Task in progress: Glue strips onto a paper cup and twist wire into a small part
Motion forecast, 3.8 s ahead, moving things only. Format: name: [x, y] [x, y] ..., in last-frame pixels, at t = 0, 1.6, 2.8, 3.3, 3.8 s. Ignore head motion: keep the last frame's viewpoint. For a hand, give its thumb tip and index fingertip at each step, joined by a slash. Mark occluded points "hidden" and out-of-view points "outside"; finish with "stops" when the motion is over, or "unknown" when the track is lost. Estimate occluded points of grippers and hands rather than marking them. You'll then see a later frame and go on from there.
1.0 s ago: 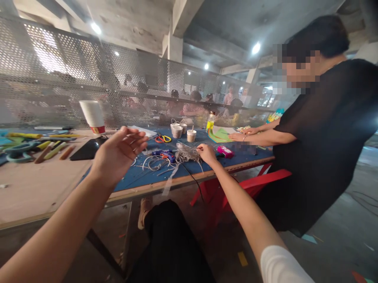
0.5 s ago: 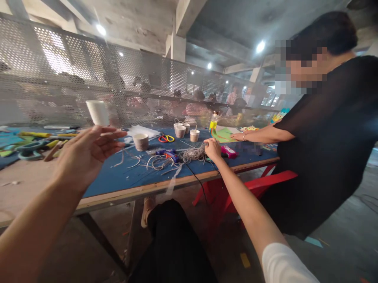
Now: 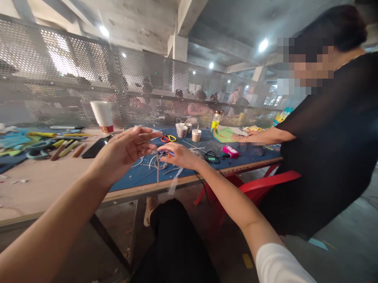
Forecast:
long grey twine strand: [158, 161] [172, 156] hidden hidden hidden
left hand: [141, 131]/[151, 132] [124, 175]/[124, 184] unknown
right hand: [162, 160]/[158, 151] [235, 132]/[227, 143] [203, 147]/[202, 146] [210, 144]/[208, 143] [201, 140]/[199, 139]

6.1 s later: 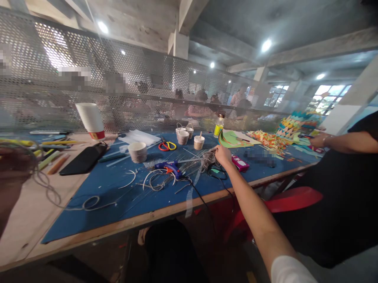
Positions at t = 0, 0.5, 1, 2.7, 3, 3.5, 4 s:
long grey twine strand: hidden [106, 193] [128, 190] [139, 184] [146, 184] stops
right hand: [217, 150]/[213, 150] [209, 152]/[205, 146] [160, 159]/[156, 161] [173, 142]/[170, 151] [151, 154]/[156, 162] [158, 155]/[162, 160] [161, 152]/[165, 157]

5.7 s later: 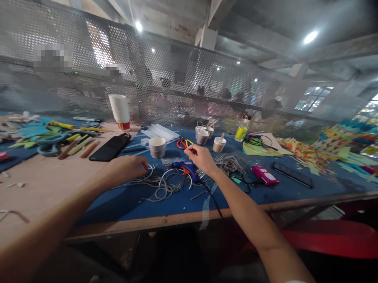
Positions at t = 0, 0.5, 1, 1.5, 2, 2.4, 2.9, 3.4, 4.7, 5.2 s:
long grey twine strand: [160, 186] [160, 186] [157, 185] [155, 185] [156, 183] [154, 183] [153, 184] [152, 182] [156, 183] [160, 186]
left hand: [146, 170]/[145, 169] [144, 173]/[143, 173] [143, 168]/[142, 168] [143, 161]/[143, 162] [144, 159]/[145, 160] [153, 167]/[157, 162] [152, 166]/[151, 170] [147, 163]/[145, 162] [140, 167]/[142, 166] [161, 164]/[160, 160]
right hand: [186, 151]/[186, 153] [182, 155]/[182, 157] [160, 169]/[161, 169] [165, 163]/[164, 162] [190, 153]/[188, 155] [180, 158]/[177, 161] [173, 152]/[172, 153] [186, 144]/[186, 146] [185, 150]/[185, 151] [186, 149]/[186, 150]

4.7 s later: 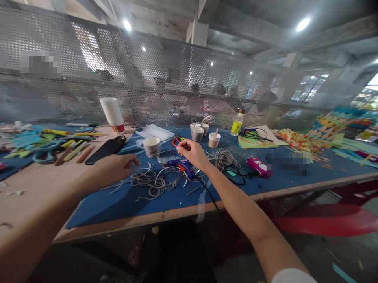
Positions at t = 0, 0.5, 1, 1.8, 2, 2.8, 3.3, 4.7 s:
left hand: [135, 167]/[137, 167] [157, 163]/[156, 160] [159, 162]/[157, 161] [148, 153]/[145, 154] [148, 151]/[145, 153] [154, 154]/[152, 156] [154, 153]/[151, 155] [160, 161]/[158, 162]
right hand: [178, 147]/[178, 148] [179, 146]/[179, 148] [179, 146]/[180, 148] [191, 140]/[191, 142] [192, 139]/[193, 142] [169, 150]/[169, 151] [171, 153]/[172, 155] [164, 152]/[164, 155]

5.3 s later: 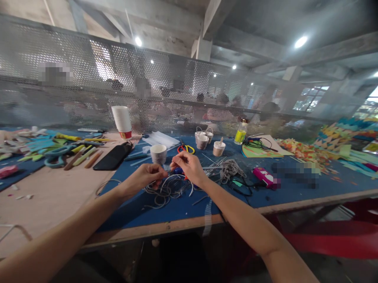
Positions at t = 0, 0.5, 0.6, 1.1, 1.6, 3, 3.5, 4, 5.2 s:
blue hot glue gun: [181, 171] [181, 171] [181, 171] [181, 171] [181, 171] [181, 171] [181, 171] [189, 174] [194, 139]
left hand: [169, 173]/[167, 177] [168, 172]/[166, 177] [168, 172]/[166, 176] [167, 172]/[165, 178] [167, 175]/[167, 181] [168, 180]/[171, 184] [166, 171]/[168, 173] [162, 166]/[163, 167] [161, 164]/[162, 164]
right hand: [175, 157]/[174, 161] [178, 154]/[176, 159] [178, 153]/[176, 159] [178, 154]/[175, 157] [180, 155]/[176, 157] [177, 162]/[176, 164] [180, 155]/[177, 158] [185, 175]/[198, 178] [193, 149]/[190, 153]

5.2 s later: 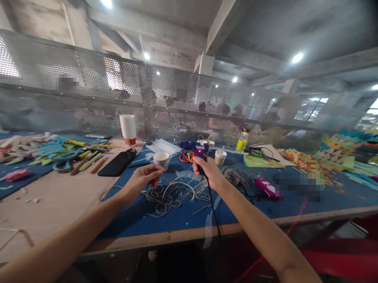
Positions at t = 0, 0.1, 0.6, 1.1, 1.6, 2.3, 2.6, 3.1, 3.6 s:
blue hot glue gun: [197, 150] [197, 149] [197, 160] [194, 163] stops
right hand: [195, 158]/[192, 162] [194, 158]/[192, 161] [190, 166]/[188, 167] [187, 171]/[186, 170] stops

